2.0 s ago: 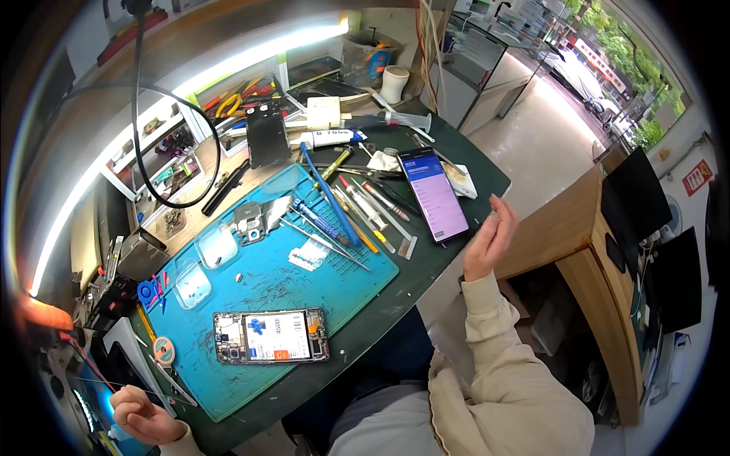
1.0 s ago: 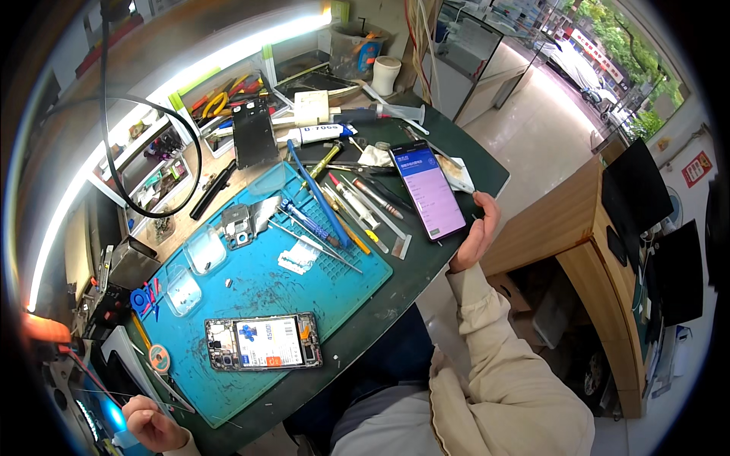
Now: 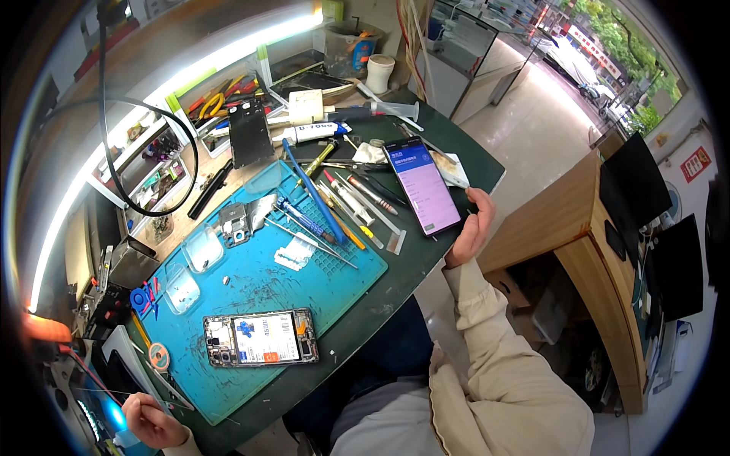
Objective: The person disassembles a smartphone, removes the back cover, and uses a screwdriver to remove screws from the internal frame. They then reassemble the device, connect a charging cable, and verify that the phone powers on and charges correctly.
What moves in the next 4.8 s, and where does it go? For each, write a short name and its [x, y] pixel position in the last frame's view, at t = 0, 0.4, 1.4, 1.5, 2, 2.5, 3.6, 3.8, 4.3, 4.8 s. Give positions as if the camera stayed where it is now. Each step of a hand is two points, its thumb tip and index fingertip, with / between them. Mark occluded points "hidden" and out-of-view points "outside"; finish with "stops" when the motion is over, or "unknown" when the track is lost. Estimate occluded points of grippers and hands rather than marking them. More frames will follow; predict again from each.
right hand: [470, 217]/[469, 191] [470, 217]/[468, 193] [451, 216]/[440, 198] [450, 216]/[439, 198] [451, 215]/[440, 197] [457, 243]/[447, 218] [439, 226]/[435, 202] unknown

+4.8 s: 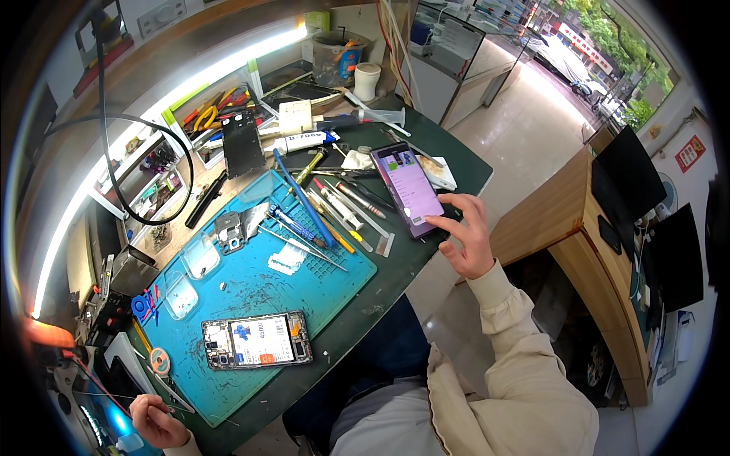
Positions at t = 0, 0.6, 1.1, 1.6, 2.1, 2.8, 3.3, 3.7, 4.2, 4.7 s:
opened smartphone with exposed battery: [257, 341] [257, 341] [257, 341] [257, 341] [257, 341] [257, 341] [228, 315] [201, 279] [172, 300] [172, 318]
intact black smartphone: [408, 190] [408, 190] [408, 190] [408, 190] [401, 183] [402, 175] stops
left hand: [146, 404]/[141, 395] [148, 406]/[144, 396] [149, 407]/[144, 397] [150, 407]/[144, 398] [154, 411]/[148, 402] [164, 394]/[158, 391] [153, 418]/[145, 421] [180, 357]/[181, 327] [184, 335]/[185, 311] [215, 349]/[208, 330]
right hand: [437, 244]/[432, 218] [447, 207]/[437, 185] [438, 203]/[423, 181] [430, 187]/[433, 153] [404, 206]/[418, 151] [328, 300]/[310, 241] [275, 317]/[254, 306] [236, 266]/[222, 266] [201, 313]/[190, 298] [205, 332]/[191, 319]

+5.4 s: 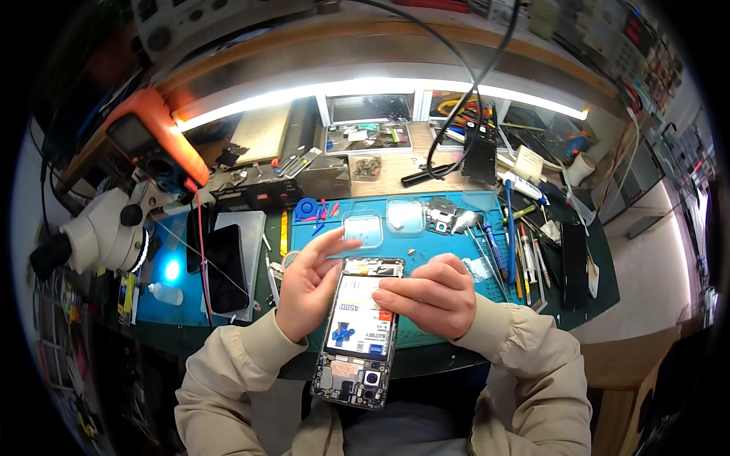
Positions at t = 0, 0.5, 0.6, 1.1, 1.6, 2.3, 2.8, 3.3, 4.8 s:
opened smartphone with exposed battery: [358, 331] [343, 322] [338, 315] [334, 286] [396, 308] stops
black speaker cover plate: hidden hidden hidden hidden hidden hidden hidden [328, 206] [444, 373]
left hand: [344, 265]/[341, 228] [343, 265]/[354, 271] [334, 257]/[345, 262] [314, 238]/[334, 234] [420, 285]/[421, 269] [236, 144]/[230, 137] [228, 129]/[223, 124] [313, 201]/[317, 171] [414, 386]/[426, 381]
right hand: [399, 303]/[377, 295] [484, 199]/[463, 180] [483, 184]/[476, 174] [537, 196]/[540, 196] [526, 230]/[529, 228] [464, 224]/[469, 222] [476, 224]/[478, 223] [452, 242]/[447, 230] [458, 377]/[451, 363]

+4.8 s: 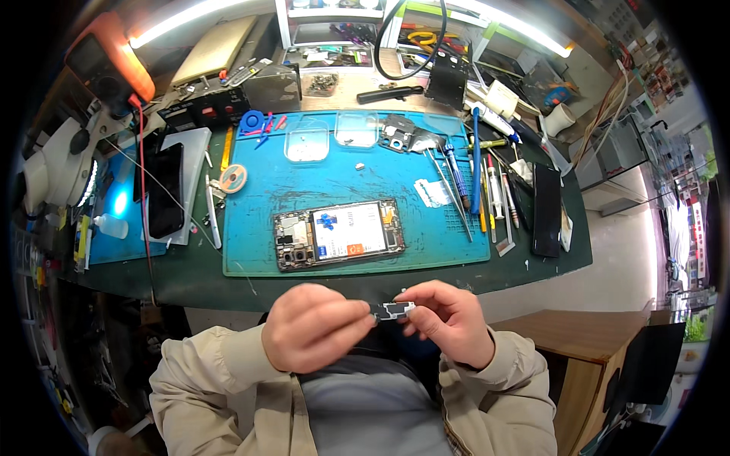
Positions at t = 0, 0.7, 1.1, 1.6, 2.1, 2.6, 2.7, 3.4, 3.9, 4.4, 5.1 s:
black speaker cover plate: [391, 310] [405, 209] [385, 235] [381, 237] [381, 237] [380, 235] [380, 234] [383, 238] hidden hidden [387, 231]
left hand: [355, 324]/[368, 317] [365, 277]/[373, 248] [366, 278]/[371, 252] [383, 293]/[390, 253] [390, 302]/[392, 253] [394, 301]/[391, 254] [394, 302]/[392, 254] [388, 294]/[388, 240] [380, 283]/[391, 233] [373, 270]/[391, 224] [309, 174]/[313, 135]
right hand: [408, 316]/[400, 300] [418, 199]/[417, 183] [391, 216]/[391, 204] [397, 223]/[390, 206] [396, 225]/[387, 203] [415, 239]/[396, 210] [416, 241]/[396, 211] [409, 240]/[397, 211] [508, 179]/[512, 179] [494, 163]/[498, 162] [394, 239]/[396, 206]

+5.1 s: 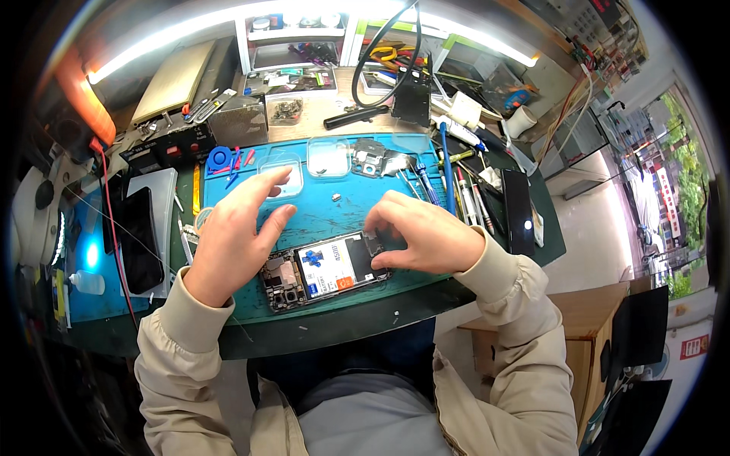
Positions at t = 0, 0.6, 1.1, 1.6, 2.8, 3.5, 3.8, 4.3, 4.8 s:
black speaker cover plate: [367, 255] [393, 162] [378, 188] stops
blue precision screwdriver: [425, 182] [425, 182] [427, 186] [428, 189] [315, 161] [322, 157] [330, 166] [346, 176] [397, 197]
left hand: [288, 212]/[287, 170] [297, 220]/[296, 182] [295, 235]/[302, 198] [271, 210]/[277, 176] [254, 190]/[260, 175] [265, 196]/[266, 179] [285, 210]/[286, 196] [293, 218]/[288, 211] [344, 233]/[337, 226]
right hand: [378, 265]/[376, 232] [420, 161]/[415, 158] [396, 172]/[396, 169] [426, 181]/[440, 184] [325, 165]/[326, 135] [335, 158]/[335, 127] [338, 164]/[336, 127] [341, 181]/[338, 132] [381, 213]/[394, 146]

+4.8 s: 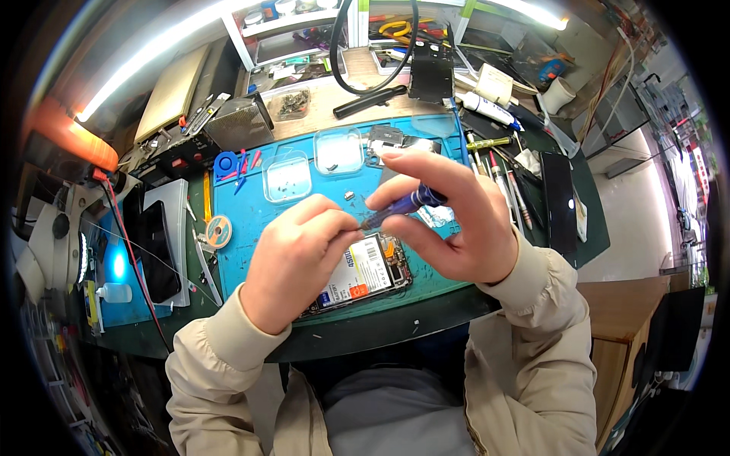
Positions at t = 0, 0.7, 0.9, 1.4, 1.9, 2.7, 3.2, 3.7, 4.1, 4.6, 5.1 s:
blue precision screwdriver: [401, 205] [417, 202] [409, 209] [405, 211] [396, 217] [388, 209] [385, 207] [380, 211] [375, 213] stops
left hand: [356, 237]/[349, 230] [366, 255]/[375, 229] [362, 253]/[377, 233] [358, 253]/[377, 236] [368, 250]/[373, 237] [370, 239]/[369, 233] [368, 242]/[367, 234] [367, 243]/[366, 235] stops
right hand: [387, 222]/[391, 144] [397, 226]/[397, 154] [392, 228]/[385, 161] [391, 229]/[380, 166] [388, 232]/[376, 176] [379, 229]/[368, 167] [385, 224]/[363, 168] [390, 229]/[361, 172] [390, 237]/[361, 177] [388, 236]/[355, 181] [386, 230]/[354, 180]

